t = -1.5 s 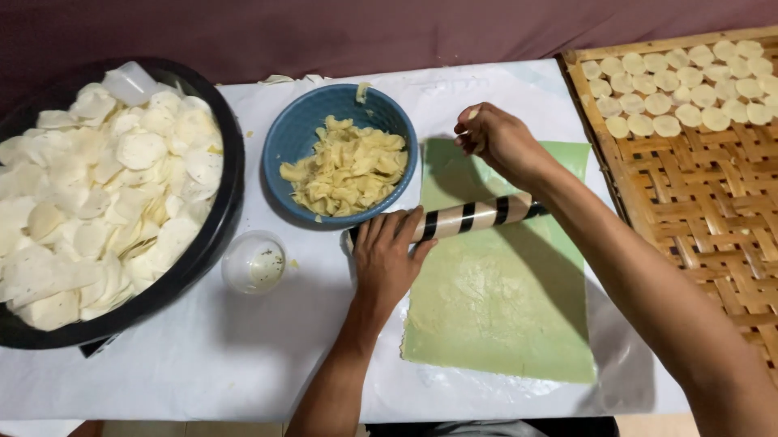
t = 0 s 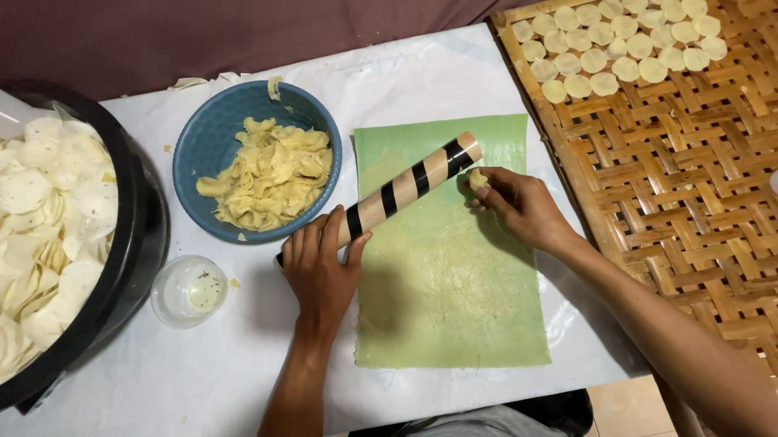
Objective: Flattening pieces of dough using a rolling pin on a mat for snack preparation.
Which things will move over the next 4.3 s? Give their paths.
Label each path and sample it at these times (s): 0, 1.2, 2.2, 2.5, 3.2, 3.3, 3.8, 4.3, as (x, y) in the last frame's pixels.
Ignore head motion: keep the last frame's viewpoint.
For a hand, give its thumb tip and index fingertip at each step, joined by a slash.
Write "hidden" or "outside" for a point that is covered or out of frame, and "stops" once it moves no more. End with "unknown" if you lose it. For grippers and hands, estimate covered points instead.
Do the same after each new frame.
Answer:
black-striped rolling pin: (382, 203) (378, 207) (374, 207) (374, 209) (375, 199) (374, 194) (413, 232) (452, 282)
green plastic mat: (447, 245) (447, 245) (447, 245) (447, 245) (447, 245) (447, 245) (459, 274) (444, 274)
lump of yellow dough: (477, 180) (458, 192) hidden hidden hidden hidden hidden hidden
left hand: (373, 231)/(340, 208) (372, 235)/(338, 210) (368, 235)/(337, 212) (368, 236)/(337, 211) (367, 235)/(331, 213) (366, 235)/(329, 212) (388, 271)/(360, 236) (425, 303)/(414, 265)
right hand: (482, 191)/(473, 176) (474, 197)/(475, 200) (458, 215)/(447, 202) (465, 217)/(456, 214) (482, 139)/(472, 133) (466, 135)/(454, 117) (507, 83)/(490, 105) (555, 132)/(560, 129)

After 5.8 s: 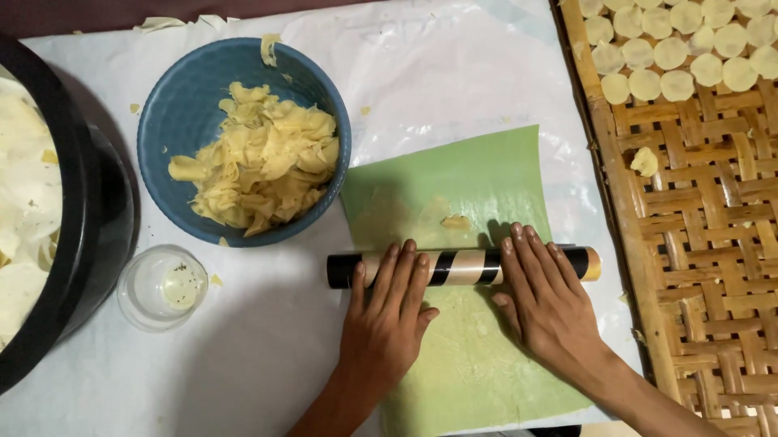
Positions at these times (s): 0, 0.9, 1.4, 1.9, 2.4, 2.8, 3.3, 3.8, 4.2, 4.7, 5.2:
black-striped rolling pin: (463, 267) (465, 265) (470, 272) (468, 249) (470, 249) (473, 265) (482, 298) (480, 302) (478, 240) (482, 220) (482, 254)
small yellow dough piece: (455, 222) (455, 222) (454, 241) hidden hidden hidden (459, 260) (459, 260) hidden hidden hidden
left hand: (437, 308)/(424, 258) (439, 303)/(431, 259) (424, 306)/(440, 271) (439, 268)/(437, 226) (453, 298)/(446, 259) (414, 275)/(441, 250) (462, 306)/(440, 254) (461, 308)/(438, 255) (476, 188)/(447, 123) (478, 164)/(442, 100) (466, 250)/(439, 178)
right hand: (495, 294)/(505, 241) (480, 243)/(465, 211) (471, 251)/(462, 247) (471, 259)/(487, 230) (482, 273)/(477, 223) (493, 284)/(499, 240) (503, 313)/(509, 263) (488, 324)/(512, 268) (499, 206)/(521, 146) (494, 181)/(511, 123) (483, 227)/(512, 156)

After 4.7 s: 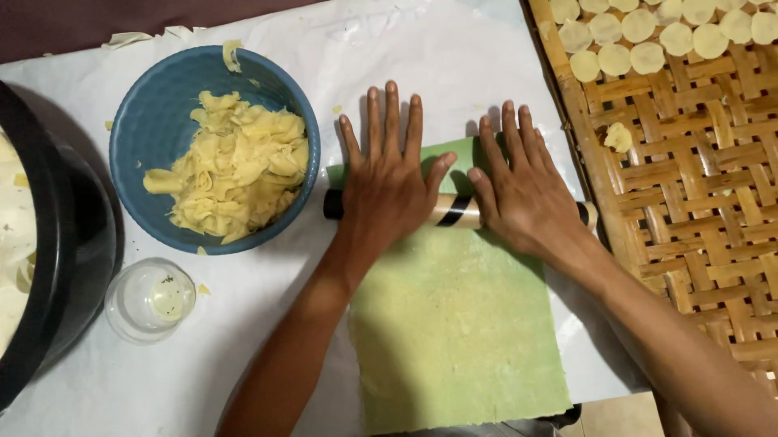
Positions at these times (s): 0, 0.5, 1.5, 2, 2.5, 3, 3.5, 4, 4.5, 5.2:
black-striped rolling pin: (461, 211) (460, 244) (441, 186) (445, 189) (449, 175) (445, 176) (446, 180) (446, 193) (447, 241) (452, 266)
left hand: (453, 156)/(415, 96) (443, 241)/(413, 173) (407, 127)/(374, 80) (411, 165)/(382, 170) (391, 130)/(385, 160) (392, 130)/(386, 162) (393, 135)/(387, 160) (410, 166)/(388, 178) (402, 246)/(401, 224) (415, 301)/(391, 250)
right hand: (469, 172)/(484, 114) (461, 218)/(485, 146) (434, 123)/(438, 71) (498, 95)/(491, 85) (624, 119)/(623, 109) (623, 132)/(654, 132) (424, 266)/(418, 257) (431, 286)/(428, 276) (438, 289)/(432, 272) (451, 308)/(456, 254)

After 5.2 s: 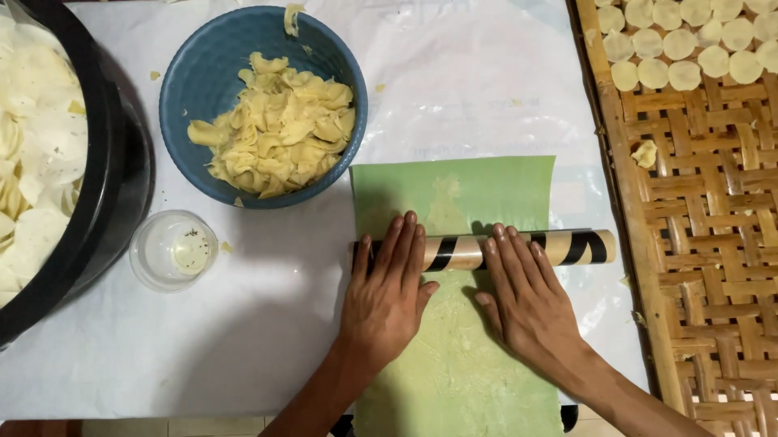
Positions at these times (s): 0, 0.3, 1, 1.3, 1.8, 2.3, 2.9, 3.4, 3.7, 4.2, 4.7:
black-striped rolling pin: (481, 251) (488, 200) (493, 202) (492, 192) (490, 205) (479, 245) (480, 258) (486, 283) (483, 246) (480, 278) (488, 288)
lump of yellow dough: (644, 153) (644, 153) (665, 152) (646, 175) (496, 250) (503, 242) (516, 229) (516, 229) (516, 229) (516, 229) (491, 249)
left hand: (438, 283)/(422, 228) (448, 190)/(423, 138) (455, 180)/(429, 132) (448, 162)/(431, 113) (463, 196)/(443, 152) (478, 267)/(480, 217) (483, 269)/(468, 217) (477, 309)/(458, 254) (491, 227)/(461, 171) (438, 294)/(471, 268) (435, 310)/(475, 282)
right hand: (475, 294)/(487, 240) (472, 207)/(487, 145) (645, 161)/(658, 122) (649, 172)/(664, 162) (485, 263)/(493, 261) (587, 245)/(595, 219) (537, 249)/(543, 196) (525, 298)/(548, 242) (528, 214)/(538, 160) (517, 247)/(515, 216) (484, 255)/(483, 248)

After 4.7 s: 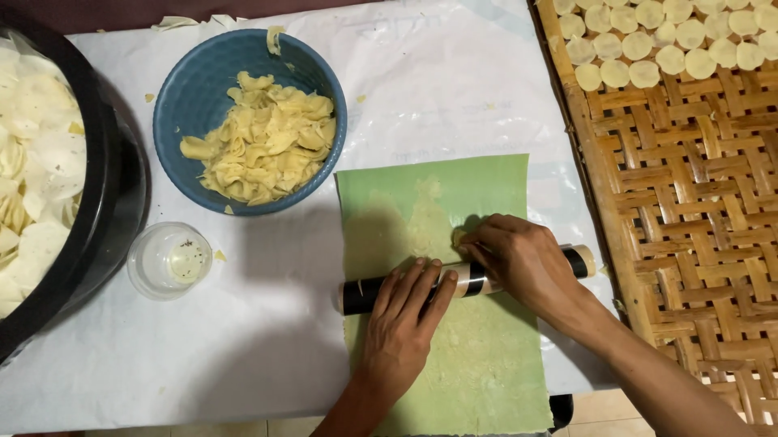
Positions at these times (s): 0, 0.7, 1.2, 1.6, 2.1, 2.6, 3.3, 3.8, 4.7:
black-striped rolling pin: (467, 279) (466, 257) (465, 237) (467, 260) (464, 265) (469, 303) (465, 245) (460, 234) (465, 261)
lump of yellow dough: (461, 240) (454, 229) (451, 222) (451, 222) (451, 222) (455, 238) hidden hidden (447, 221)
left hand: (418, 303)/(453, 274) (423, 272)/(445, 243) (451, 225)/(430, 178) (460, 285)/(432, 232) (431, 280)/(432, 253) (440, 318)/(437, 289) (435, 259)/(438, 225) (443, 218)/(423, 176) (441, 295)/(430, 247)
right hand: (463, 248)/(462, 242) (492, 249)/(493, 226) (478, 197)/(481, 145) (483, 257)/(496, 198) (484, 231)/(470, 203) (470, 249)/(456, 237) (482, 234)/(485, 214) (480, 205)/(476, 157) (488, 278)/(495, 226)

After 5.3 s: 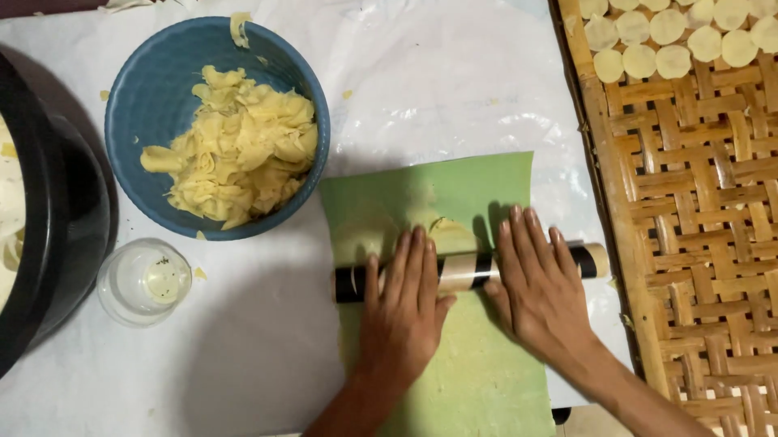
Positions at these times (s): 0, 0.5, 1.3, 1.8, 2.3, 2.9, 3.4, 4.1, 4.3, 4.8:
black-striped rolling pin: (470, 272) (470, 237) (472, 220) (471, 180) (481, 224) (476, 260) (493, 304) (371, 274) (361, 283) (345, 299)
left hand: (457, 295)/(430, 243) (461, 220)/(430, 159) (452, 205)/(423, 154) (447, 108)/(414, 49) (447, 232)/(433, 191) (439, 232)/(400, 178) (449, 331)/(443, 291) (347, 312)/(324, 286) (340, 314)/(320, 289) (330, 314)/(319, 290)
right hand: (489, 284)/(505, 223) (484, 200)/(492, 141) (468, 190)/(470, 136) (499, 68)/(508, 34) (524, 149)/(524, 142) (486, 225)/(503, 161) outside/(524, 345) (463, 378)/(462, 301) (330, 251)/(322, 205) (298, 121)/(328, 148)

